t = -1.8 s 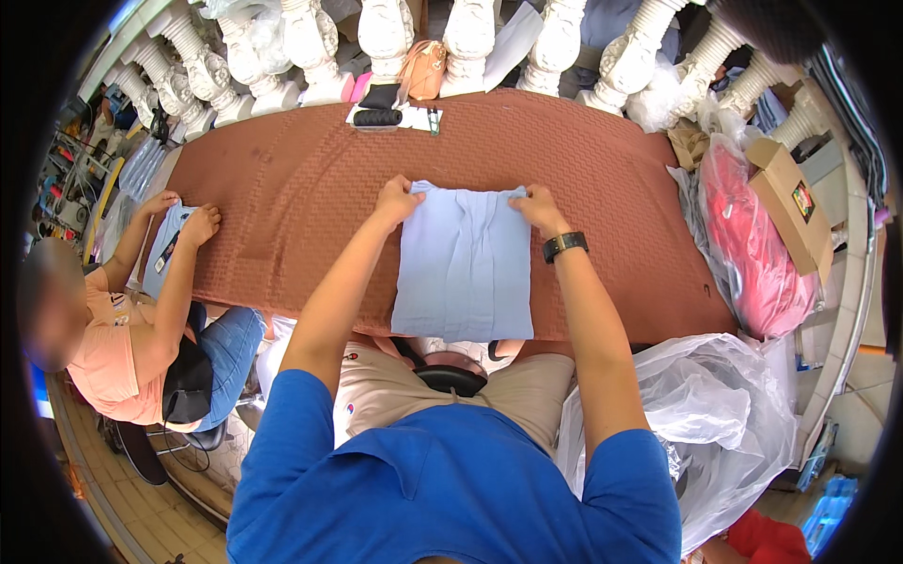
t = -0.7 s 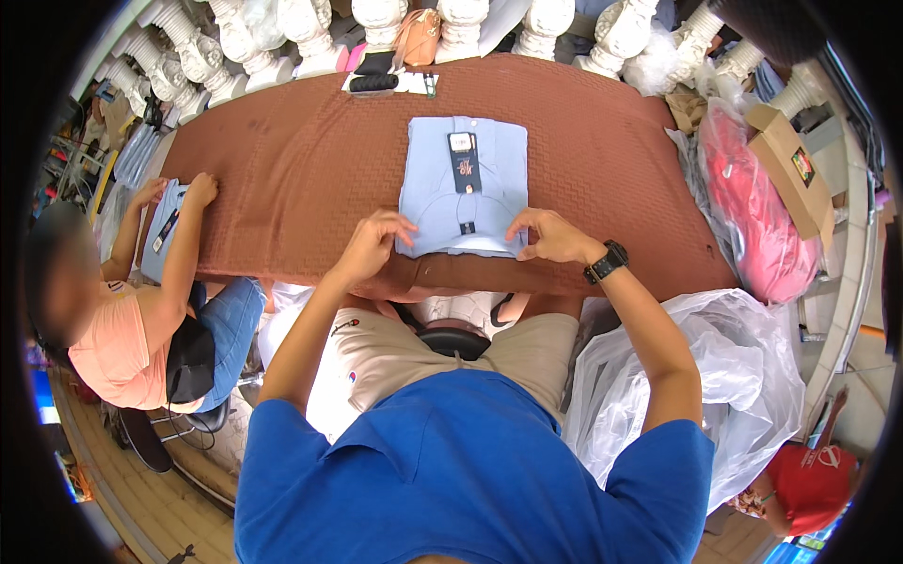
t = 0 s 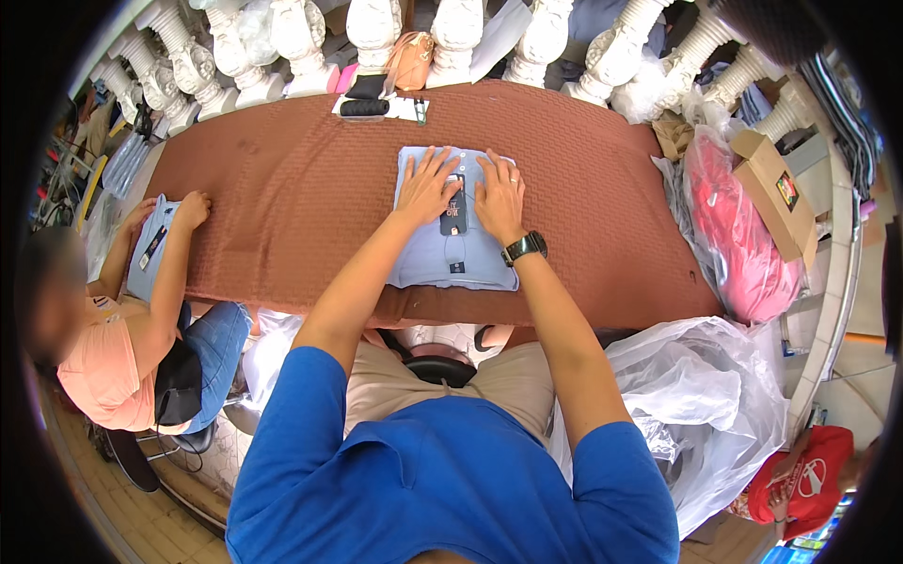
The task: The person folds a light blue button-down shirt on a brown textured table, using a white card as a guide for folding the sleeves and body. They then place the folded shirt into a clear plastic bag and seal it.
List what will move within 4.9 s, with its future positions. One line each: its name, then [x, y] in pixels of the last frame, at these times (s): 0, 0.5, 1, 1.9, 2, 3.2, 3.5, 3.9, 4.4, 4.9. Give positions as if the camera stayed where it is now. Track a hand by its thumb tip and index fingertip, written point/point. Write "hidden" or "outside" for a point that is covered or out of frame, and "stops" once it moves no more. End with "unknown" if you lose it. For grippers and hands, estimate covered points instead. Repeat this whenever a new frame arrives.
green-handled thread snips: [420, 110] [420, 110] [420, 110] [504, 131] [505, 136] [470, 172] [494, 172] [478, 183] [489, 173] [480, 167]
left hand: [461, 184]/[457, 158] [455, 168]/[449, 154] [409, 192]/[398, 183] [468, 183]/[462, 180] [466, 182]/[460, 180] [455, 169]/[448, 165] [426, 155]/[426, 143] [448, 178]/[450, 176] [455, 167]/[462, 164] [459, 158]/[457, 157]
right hand: [476, 188]/[479, 165] [481, 180]/[481, 156] [448, 141]/[450, 131] [500, 132]/[501, 134] [500, 140]/[501, 140] [471, 187]/[476, 181] [478, 184]/[492, 178] [465, 193]/[479, 184] [475, 178]/[486, 173] [473, 173]/[478, 170]

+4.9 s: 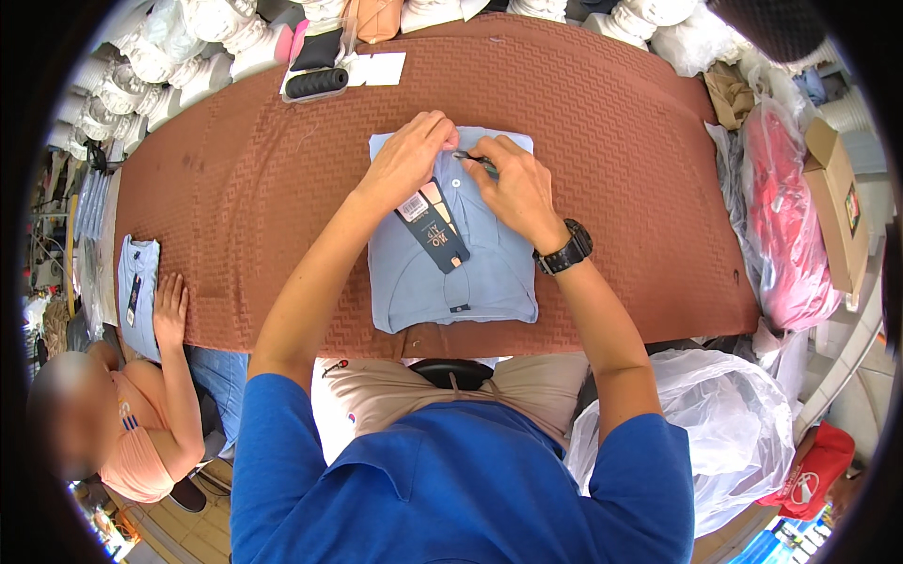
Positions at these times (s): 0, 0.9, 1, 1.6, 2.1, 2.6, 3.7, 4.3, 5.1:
green-handled thread snips: [480, 162] [511, 156] [490, 171] [391, 76] [385, 83] stops
left hand: [450, 142]/[446, 141] [401, 174]/[401, 149] [425, 189]/[426, 167] [343, 202]/[330, 191] [405, 261]/[402, 249] [403, 320]/[404, 301] [391, 230]/[378, 206] [428, 188]/[410, 155] [379, 238]/[350, 205]
right hand: [472, 164]/[478, 157] [494, 162]/[513, 143] [479, 179]/[494, 160] [396, 73]/[397, 54] [518, 245]/[517, 230] [513, 280]/[521, 268] [498, 236]/[502, 220] [450, 200]/[442, 173] [535, 171]/[558, 144]

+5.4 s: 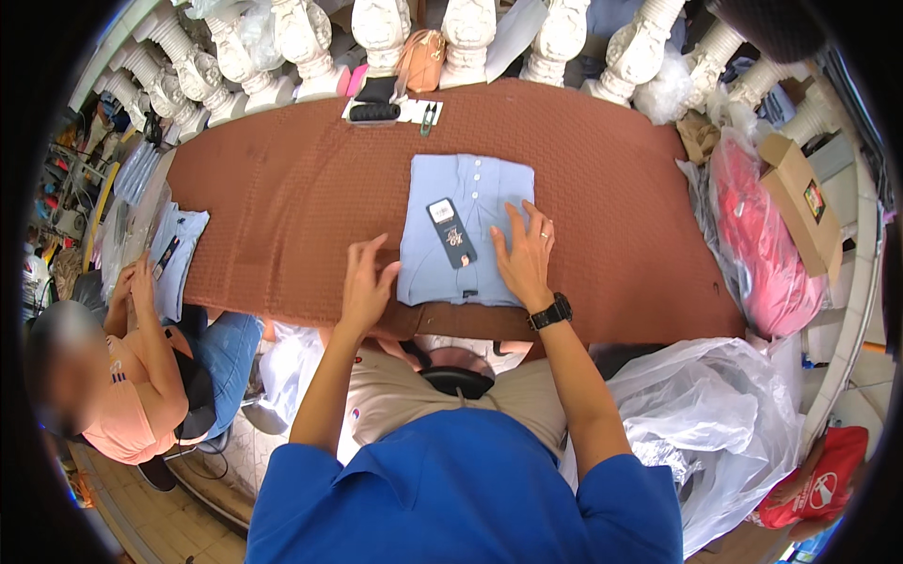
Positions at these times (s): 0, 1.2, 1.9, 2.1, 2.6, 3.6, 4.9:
clear plastic garment bag: hidden [666, 489] [655, 491] [636, 425] [493, 297] [464, 256] [453, 255]
left hand: [395, 264]/[385, 237] [396, 281]/[387, 258] [494, 366]/[501, 344] [522, 369]/[527, 326] [413, 228]/[414, 220] [399, 222]/[378, 232] [374, 251]/[365, 265]
right hand: [499, 229]/[512, 204] [679, 354]/[681, 331] [665, 427]/[667, 429] [648, 331]/[649, 330] [476, 251]/[482, 243] [483, 200]/[499, 198] [491, 207]/[508, 211]

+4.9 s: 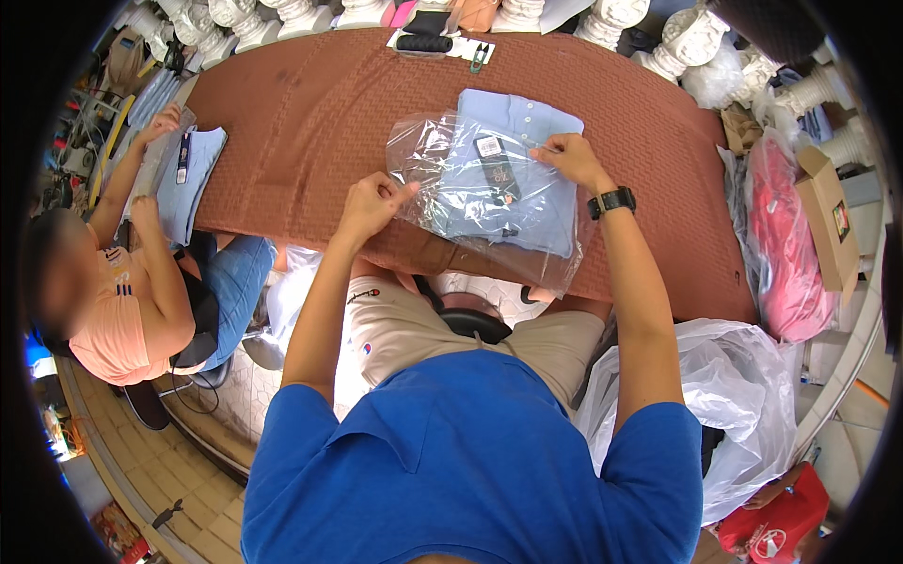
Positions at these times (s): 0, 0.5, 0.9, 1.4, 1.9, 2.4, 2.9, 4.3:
folded light blue shirt with hang tags: [514, 172] [514, 172] [514, 172] [514, 172] [514, 172] [514, 172] [523, 194] [539, 205]
clear plastic garment bag: [487, 193] [481, 188] [472, 224] [317, 141] [376, 44] [568, 8] [548, 69] [558, 88]
left hand: [405, 180]/[392, 195] [372, 179]/[369, 175] [361, 204]/[382, 184] [259, 55]/[269, 35] outside [505, 38]/[538, 38] [496, 101]/[533, 91] [510, 150]/[550, 135]
right hand: [531, 152]/[547, 158] [533, 153]/[549, 161] [579, 190]/[585, 203] [549, 223]/[561, 228] [580, 234]/[601, 216] [582, 27]/[564, 5] [571, 146]/[608, 151] [583, 166]/[594, 151]

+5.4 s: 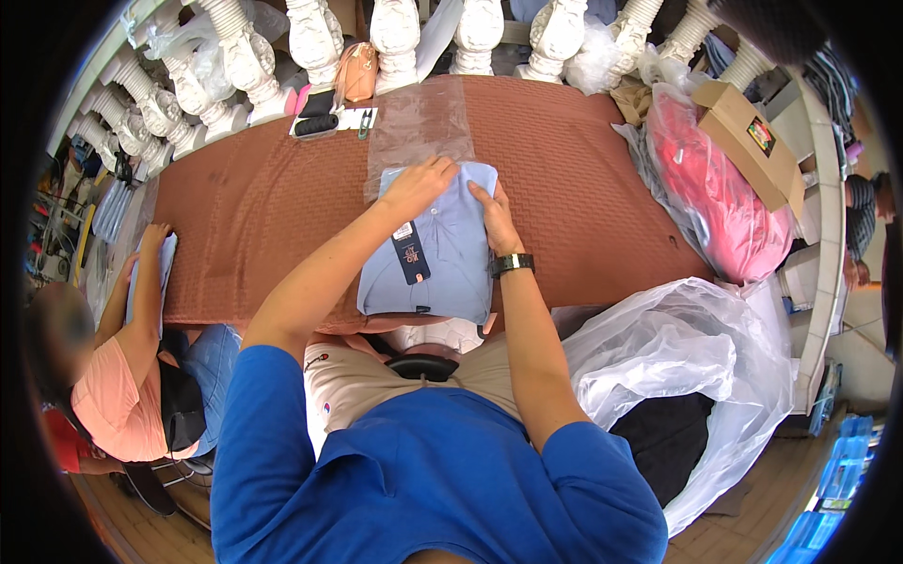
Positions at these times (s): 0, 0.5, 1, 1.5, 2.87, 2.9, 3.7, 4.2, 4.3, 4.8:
clear plastic garment bag: [420, 131] [425, 130] [426, 136] [446, 131] [438, 140] [437, 140] [480, 149] [519, 166] stops
left hand: [436, 183]/[455, 166] [439, 181]/[476, 153] [461, 191]/[487, 167] [468, 194]/[500, 171] [444, 201]/[485, 182] [444, 201]/[485, 181] [432, 211]/[453, 210] [399, 183]/[404, 156] [416, 181]/[427, 155] [409, 175]/[413, 165]
right hand: [474, 183]/[472, 171] [467, 181]/[471, 160] [467, 182]/[477, 164] [481, 184]/[488, 172] [476, 191]/[499, 177] [475, 192]/[498, 177] [479, 196]/[496, 182] [517, 196]/[520, 192] [528, 196]/[527, 192] [541, 192]/[534, 194]

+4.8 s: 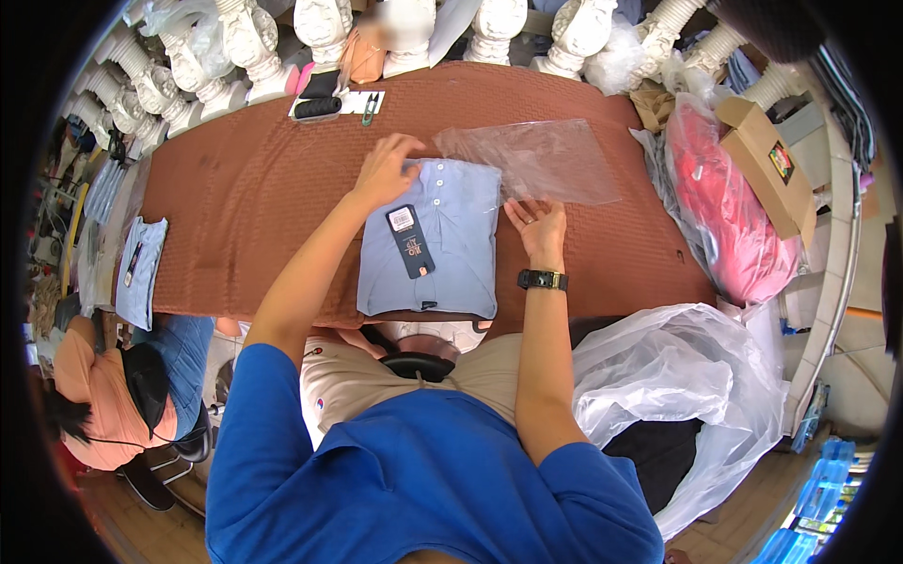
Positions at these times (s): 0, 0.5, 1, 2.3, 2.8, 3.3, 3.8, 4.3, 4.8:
clear plastic garment bag: [529, 162] [523, 159] [504, 139] [475, 132] [465, 124] [473, 117] [467, 116] [475, 107] [478, 105]
left hand: [413, 167]/[418, 156] [426, 191]/[414, 176] [449, 126]/[449, 119] [393, 126]/[394, 117] [409, 168]/[441, 152] [403, 150]/[450, 129] [405, 163]/[435, 134] [409, 131]/[440, 112] [407, 133]/[437, 117]
right hand: [552, 194]/[544, 194] [512, 183]/[527, 181] [516, 141]/[511, 140] [508, 135]/[515, 120] [512, 182]/[516, 175] [489, 195]/[501, 199] [480, 170]/[504, 163] [468, 176]/[478, 168] [482, 195]/[483, 179]

